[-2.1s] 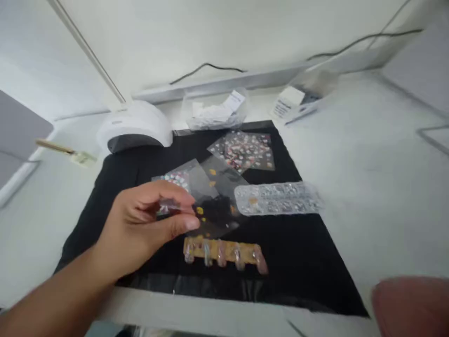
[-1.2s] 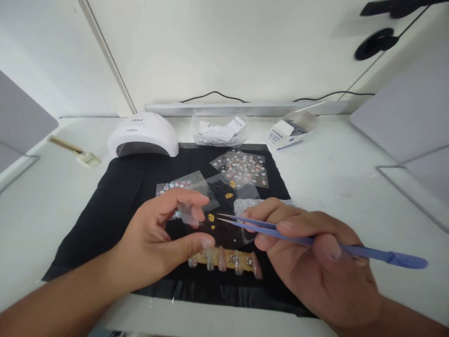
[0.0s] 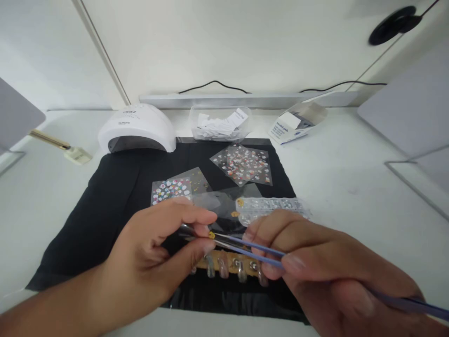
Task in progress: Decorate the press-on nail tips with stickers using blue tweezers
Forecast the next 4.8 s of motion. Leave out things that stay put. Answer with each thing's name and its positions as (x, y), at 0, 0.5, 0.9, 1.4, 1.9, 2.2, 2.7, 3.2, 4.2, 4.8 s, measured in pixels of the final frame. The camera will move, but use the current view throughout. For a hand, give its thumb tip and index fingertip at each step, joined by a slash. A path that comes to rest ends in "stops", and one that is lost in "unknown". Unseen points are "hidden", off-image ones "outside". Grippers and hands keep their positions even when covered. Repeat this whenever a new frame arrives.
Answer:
blue tweezers: (330, 275) (312, 273) (311, 261) (310, 261) (311, 261) (314, 263) (316, 261) (315, 261) (320, 258) (318, 256)
small gold sticker: (211, 235) (212, 238) (214, 245) hidden hidden hidden hidden hidden (212, 244) (212, 235)
left hand: (204, 237)/(218, 222) (206, 233)/(218, 226) (206, 243)/(221, 240) (203, 244)/(227, 241) (205, 244)/(222, 243) (203, 243)/(219, 244) (204, 246)/(222, 248) (204, 246)/(219, 247) (203, 240)/(215, 235) (202, 238)/(214, 222)

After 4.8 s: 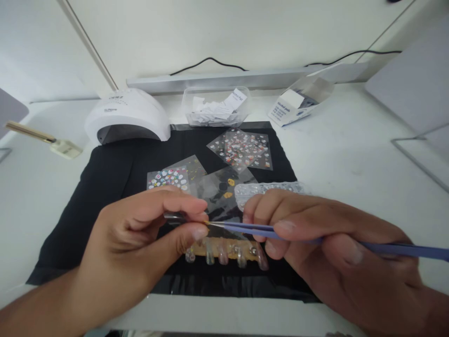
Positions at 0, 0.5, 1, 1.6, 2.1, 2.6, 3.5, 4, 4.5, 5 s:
blue tweezers: (330, 242) (326, 239) (345, 216) (271, 208) (264, 210) (260, 212) (253, 208) stops
clear sheet of gold stickers: (220, 198) (220, 195) (195, 174) (184, 186) stops
small gold sticker: (208, 223) (208, 221) (214, 214) (214, 241) (211, 252) (210, 256) stops
left hand: (199, 226)/(210, 209) (206, 231)/(214, 198) (181, 176)/(179, 170) (186, 221)/(189, 207) (207, 264)/(203, 240) (204, 256)/(202, 248) (204, 254)/(200, 251) (203, 254)/(199, 253) (204, 252)/(201, 251) (204, 256)/(200, 253)
right hand: (340, 238)/(282, 237) (333, 239)/(287, 226) (322, 202)/(299, 213) (256, 206)/(247, 220) (250, 211)/(241, 226) (240, 211)/(238, 224) (232, 209)/(232, 225) stops

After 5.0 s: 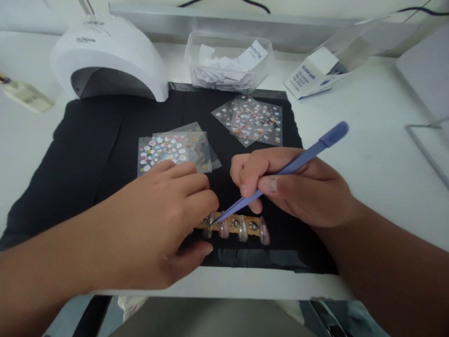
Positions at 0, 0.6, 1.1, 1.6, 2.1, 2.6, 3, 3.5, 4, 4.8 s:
blue tweezers: (281, 176) (280, 176) (279, 178) (282, 175) (285, 174) (284, 175) (291, 169) (282, 178) (283, 176) (284, 186)
left hand: (206, 229)/(201, 226) (202, 232)/(203, 229) (206, 233)/(191, 244) (209, 236)/(195, 245) (211, 239)/(210, 233) (217, 228)/(208, 219) (214, 231)/(207, 222) (214, 230)/(209, 222) (216, 233)/(212, 220) (210, 235)/(208, 215)
right hand: (249, 180)/(248, 198) (248, 179)/(247, 197) (250, 181)/(248, 197) (251, 180)/(250, 194) (252, 179)/(252, 193) (252, 179)/(252, 193) (259, 173)/(257, 187) (251, 182)/(251, 199) (255, 179)/(252, 195) (261, 185)/(251, 199)

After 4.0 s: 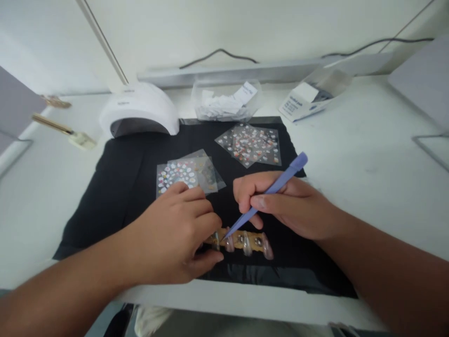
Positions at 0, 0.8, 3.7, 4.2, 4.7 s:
blue tweezers: (265, 198) (265, 205) hidden (343, 163) (313, 165)
wooden holder with nail tips: (58, 102) (58, 102) (37, 127) (115, 163) (127, 147)
left hand: (221, 249)/(217, 237) (216, 251)/(214, 232) (56, 148)/(48, 147) (108, 182)/(103, 175) (142, 133)/(136, 130)

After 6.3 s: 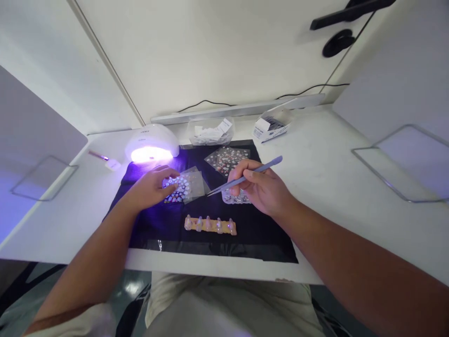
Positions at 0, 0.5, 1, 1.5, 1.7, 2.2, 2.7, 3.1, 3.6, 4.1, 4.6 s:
blue tweezers: (245, 178) (241, 172) (240, 174) (239, 175) (239, 175) (239, 176) (238, 177) (224, 181) (221, 187) (237, 175) (253, 172)
clear sheet of gold stickers: (189, 185) (189, 185) (189, 185) (192, 182) (193, 182) (193, 181) (194, 183) (196, 185) (195, 183) (197, 181) (204, 188)
left hand: (177, 182)/(177, 174) (181, 200)/(180, 171) (178, 199)/(179, 169) (193, 194)/(197, 169) (192, 194)/(197, 171) (192, 184)/(192, 170) (194, 188)/(194, 178) (196, 188)/(197, 172) (197, 192)/(203, 174) (192, 194)/(190, 158) (200, 190)/(198, 166)
right hand: (239, 164)/(231, 173) (239, 166)/(236, 174) (237, 166)/(234, 175) (235, 167)/(232, 176) (236, 167)/(232, 177) (234, 168)/(233, 177) (233, 169)/(230, 178) (221, 171)/(219, 181) (218, 180)/(214, 189) (234, 168)/(227, 176) (260, 162)/(248, 172)

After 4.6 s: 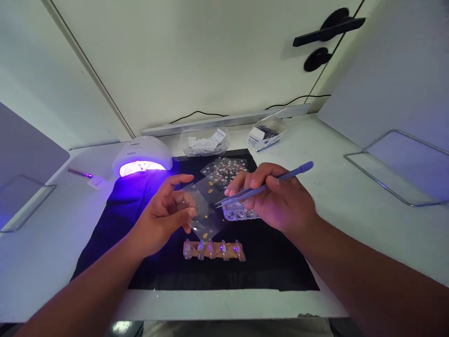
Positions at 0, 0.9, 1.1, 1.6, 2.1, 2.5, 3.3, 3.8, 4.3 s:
blue tweezers: (263, 188) (238, 203) (233, 203) (235, 204) (225, 228) (220, 232) (216, 237) (242, 205) (246, 206)
clear sheet of gold stickers: (204, 208) (193, 199) (193, 197) (193, 199) (187, 193) (185, 188) (181, 183) (191, 192) (199, 203)
left hand: (200, 210)/(195, 181) (195, 228)/(193, 202) (191, 220)/(190, 207) (189, 223)/(188, 202) (184, 199)/(180, 186) (183, 198)/(180, 184) (179, 197)/(176, 181) (186, 206)/(182, 190) (195, 226)/(193, 205)
right hand: (270, 176)/(255, 187) (238, 197)/(229, 205) (234, 193)/(223, 202) (242, 194)/(224, 204) (224, 228)/(216, 248) (214, 240)/(212, 259) (205, 248)/(210, 274) (244, 201)/(233, 214) (262, 200)/(237, 212)

